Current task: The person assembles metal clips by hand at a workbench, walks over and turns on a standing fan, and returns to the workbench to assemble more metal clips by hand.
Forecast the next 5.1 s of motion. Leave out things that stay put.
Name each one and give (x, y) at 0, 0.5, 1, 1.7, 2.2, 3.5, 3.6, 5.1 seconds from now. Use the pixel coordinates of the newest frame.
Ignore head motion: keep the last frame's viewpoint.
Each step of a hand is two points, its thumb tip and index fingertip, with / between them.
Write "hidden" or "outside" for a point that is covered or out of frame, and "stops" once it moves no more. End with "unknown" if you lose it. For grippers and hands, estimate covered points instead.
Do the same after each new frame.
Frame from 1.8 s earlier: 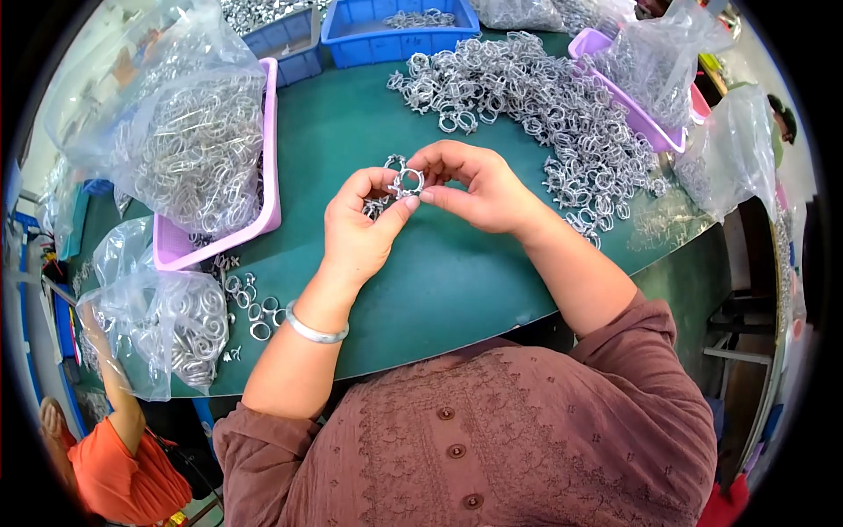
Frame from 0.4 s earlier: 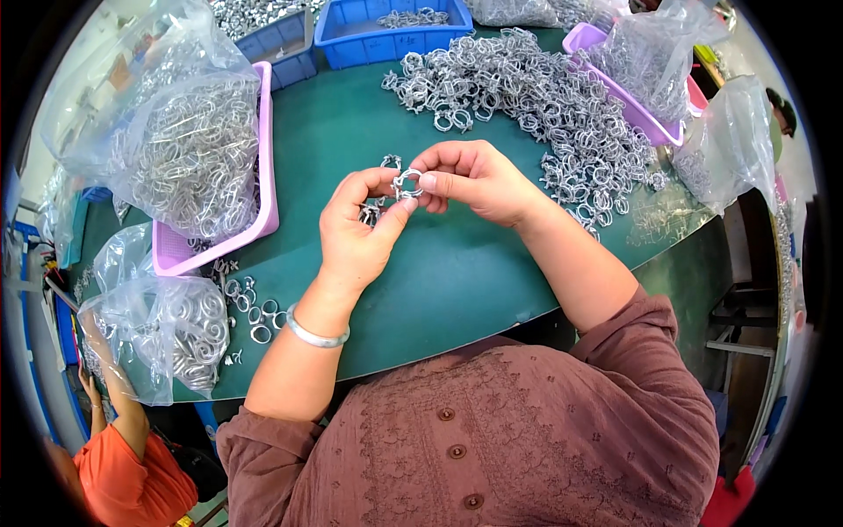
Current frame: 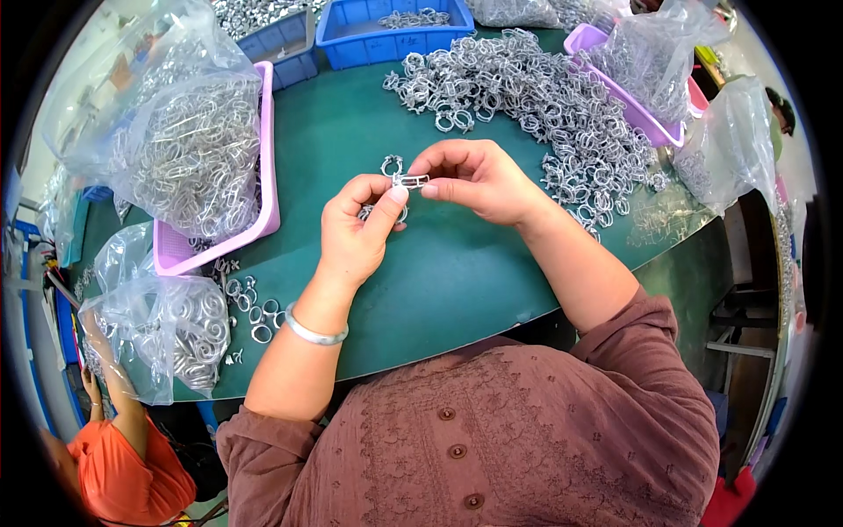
silver metal ring clip: (412, 180) (413, 178) (413, 178) (345, 191) hidden hidden hidden hidden
silver metal ring clip: (391, 166) (391, 166) (391, 166) (391, 166) (410, 162) (406, 173) stops
handful of silver metal clips: (373, 212) (370, 207) (370, 208) (357, 206) (369, 206) (381, 212) (381, 212) (377, 203)
left hand: (398, 191)/(401, 188) (407, 200)/(402, 179) (408, 199)/(398, 183) (314, 170)/(351, 161) (361, 175)/(367, 164) (373, 174)/(388, 178) (372, 173)/(388, 178) (399, 191)/(396, 171)
right hand: (426, 188)/(414, 175) (432, 184)/(416, 152) (428, 189)/(411, 164) (433, 170)/(419, 150) (417, 183)/(413, 170) (424, 172)/(412, 174) (423, 173)/(411, 174) (425, 181)/(409, 153)

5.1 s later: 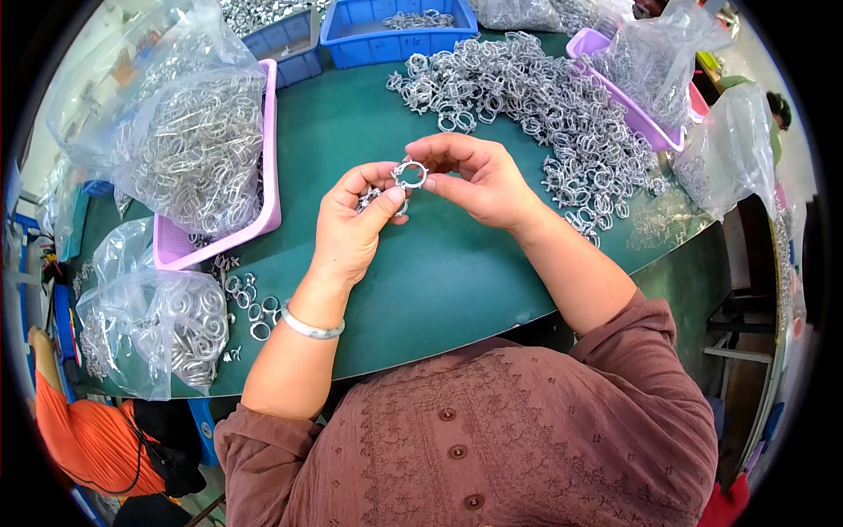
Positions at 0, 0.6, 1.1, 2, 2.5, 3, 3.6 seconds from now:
silver metal ring clip: (411, 174) (401, 187) (442, 167) (434, 177) (405, 189) (402, 202) (405, 206)
handful of silver metal clips: (378, 202) (391, 219) (290, 18) hidden hidden hidden hidden
left hand: (400, 190)/(397, 170) (385, 179)/(403, 174) outside (405, 185)/(403, 176) (393, 198)/(404, 190) (407, 223)/(401, 200) (412, 225)/(404, 204)
right hand: (426, 180)/(411, 152) (417, 196)/(403, 160) (438, 166)/(430, 150) (444, 193)/(436, 170) (422, 195)/(413, 174) (418, 194)/(406, 190) (420, 200)/(404, 194)

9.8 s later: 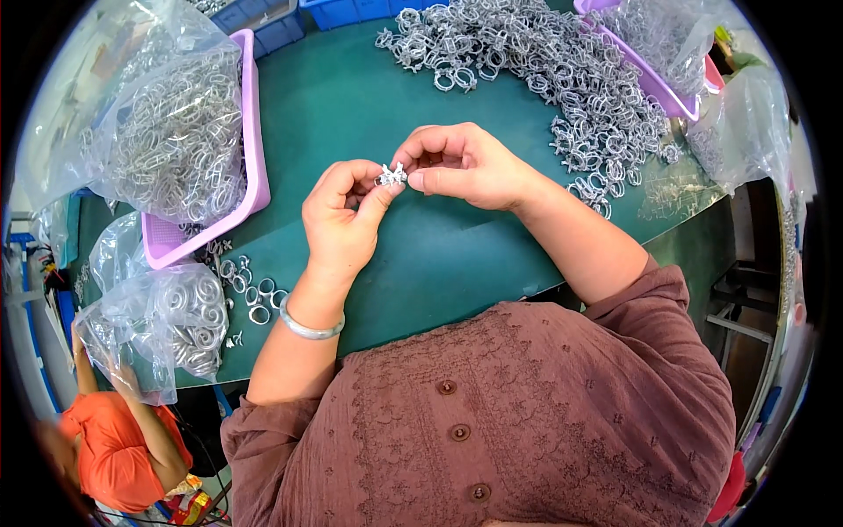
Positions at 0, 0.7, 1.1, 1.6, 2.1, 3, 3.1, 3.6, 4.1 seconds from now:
silver metal ring clip: (393, 175) (394, 179) (398, 183) (405, 189) (416, 186) (396, 240) (396, 236) (388, 241) (385, 244)
left hand: (394, 185)/(383, 175) (399, 188)/(388, 178) (397, 191)/(389, 181) (405, 196)/(394, 185) (411, 193)/(401, 185) (405, 247)/(390, 244) (402, 242)/(386, 241) (397, 241)/(387, 241) (393, 242)/(383, 239)
right hand: (414, 182)/(399, 172) (412, 184)/(403, 176) (415, 184)/(406, 181) (417, 191)/(408, 188) (429, 191)/(417, 185) (407, 243)/(401, 238) (410, 236)/(398, 233) (420, 245)/(404, 243) (418, 250)/(401, 251)

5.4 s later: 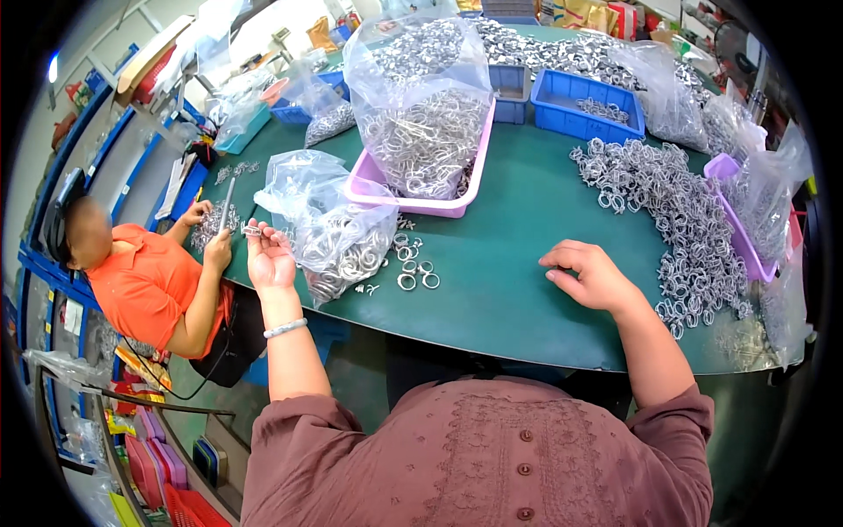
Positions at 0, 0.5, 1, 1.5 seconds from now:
silver metal ring clip: (252, 231) (266, 223) stops
left hand: (246, 228)/(251, 219) (258, 223)/(262, 213) stops

